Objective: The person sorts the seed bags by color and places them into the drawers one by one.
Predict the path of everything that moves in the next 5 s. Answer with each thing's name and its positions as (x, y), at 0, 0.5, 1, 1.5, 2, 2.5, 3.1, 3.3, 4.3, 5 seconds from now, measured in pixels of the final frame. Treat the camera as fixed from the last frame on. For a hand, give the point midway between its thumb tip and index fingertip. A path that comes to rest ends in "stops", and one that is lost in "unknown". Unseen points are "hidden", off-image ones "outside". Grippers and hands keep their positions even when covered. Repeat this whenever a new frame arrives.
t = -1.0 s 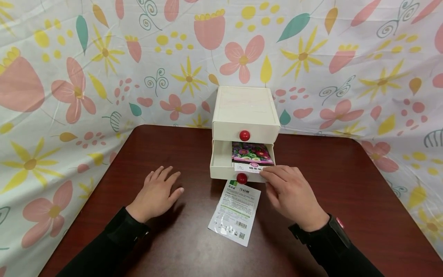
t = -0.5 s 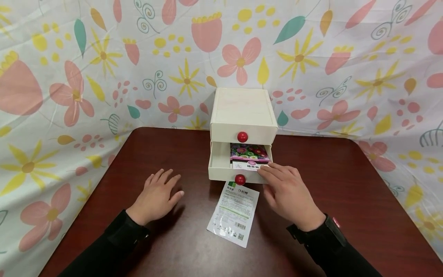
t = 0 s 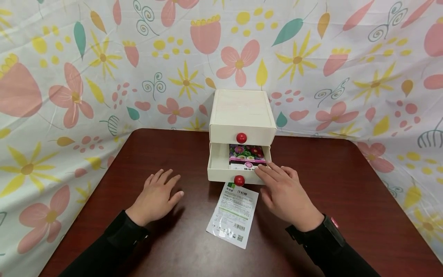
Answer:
cream drawer with red knob: (239, 169) (239, 169) (239, 169) (239, 169) (239, 169) (239, 169) (239, 169) (240, 169) (238, 165) (237, 158)
right hand: (266, 180) (268, 182) (270, 188) (271, 194) (266, 198) (254, 200) (248, 195) (246, 190) (243, 176) (243, 164)

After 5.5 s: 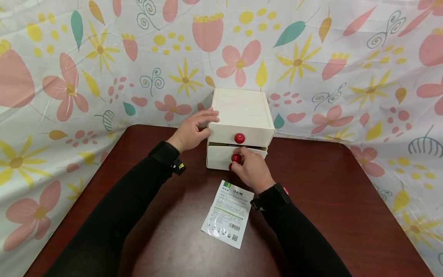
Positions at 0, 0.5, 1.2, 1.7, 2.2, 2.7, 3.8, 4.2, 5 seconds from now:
right hand: (241, 159) (242, 157) (241, 156) (242, 157) (252, 164) (258, 176) (249, 180) (245, 176) (238, 171)

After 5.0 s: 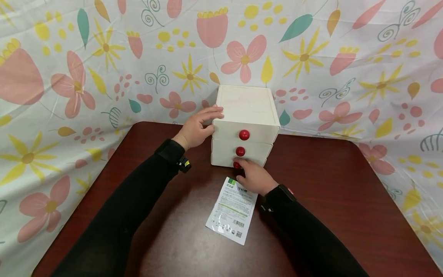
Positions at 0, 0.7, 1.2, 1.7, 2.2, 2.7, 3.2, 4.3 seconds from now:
right hand: (242, 168) (239, 166) (240, 166) (240, 166) (240, 166) (240, 167) (240, 165) (244, 178)

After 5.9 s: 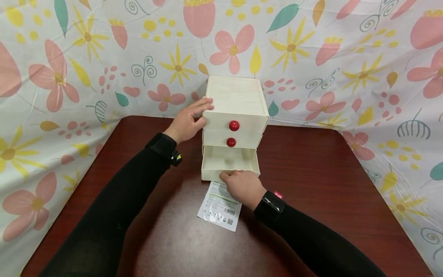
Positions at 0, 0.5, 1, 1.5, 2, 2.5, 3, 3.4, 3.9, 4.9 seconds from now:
white and green vegetable seed bag: (221, 200) (221, 200) (221, 200) (224, 201) (226, 206) (227, 213) (225, 219) (225, 217) (226, 217) (222, 220)
left hand: (215, 112) (209, 115) (200, 182) (214, 218) (212, 223) (207, 227) (203, 224) (198, 223) (208, 229) (207, 229)
right hand: (237, 182) (244, 193) (254, 205) (248, 209) (248, 214) (249, 228) (251, 242) (277, 217) (260, 215) (254, 224)

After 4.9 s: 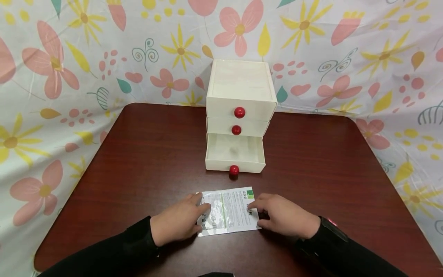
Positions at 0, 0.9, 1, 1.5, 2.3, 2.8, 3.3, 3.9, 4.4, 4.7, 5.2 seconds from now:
white and green vegetable seed bag: (227, 211) (222, 211) (222, 210) (225, 210) (229, 209) (231, 208) (233, 202) (236, 198) (238, 194) (239, 191) (246, 186)
left hand: (212, 220) (217, 214) (217, 213) (222, 210) (223, 208) (222, 206) (221, 202) (220, 198) (217, 195) (213, 191) (210, 186)
right hand: (260, 216) (241, 214) (240, 213) (240, 209) (248, 205) (252, 202) (257, 197) (260, 191) (269, 186) (274, 186) (284, 179)

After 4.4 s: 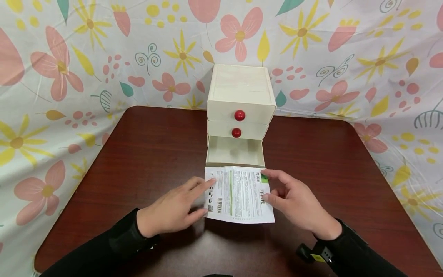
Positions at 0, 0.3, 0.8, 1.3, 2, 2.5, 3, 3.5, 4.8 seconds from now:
white and green vegetable seed bag: (238, 195) (239, 192) (246, 186) (256, 177) (265, 167) (250, 167) (244, 170) (238, 168) (235, 159)
left hand: (217, 196) (213, 191) (210, 186) (195, 168) (183, 154) (180, 154) stops
right hand: (268, 186) (273, 187) (283, 179) (296, 174) (307, 182) (287, 189) (268, 187) (255, 185) (247, 175)

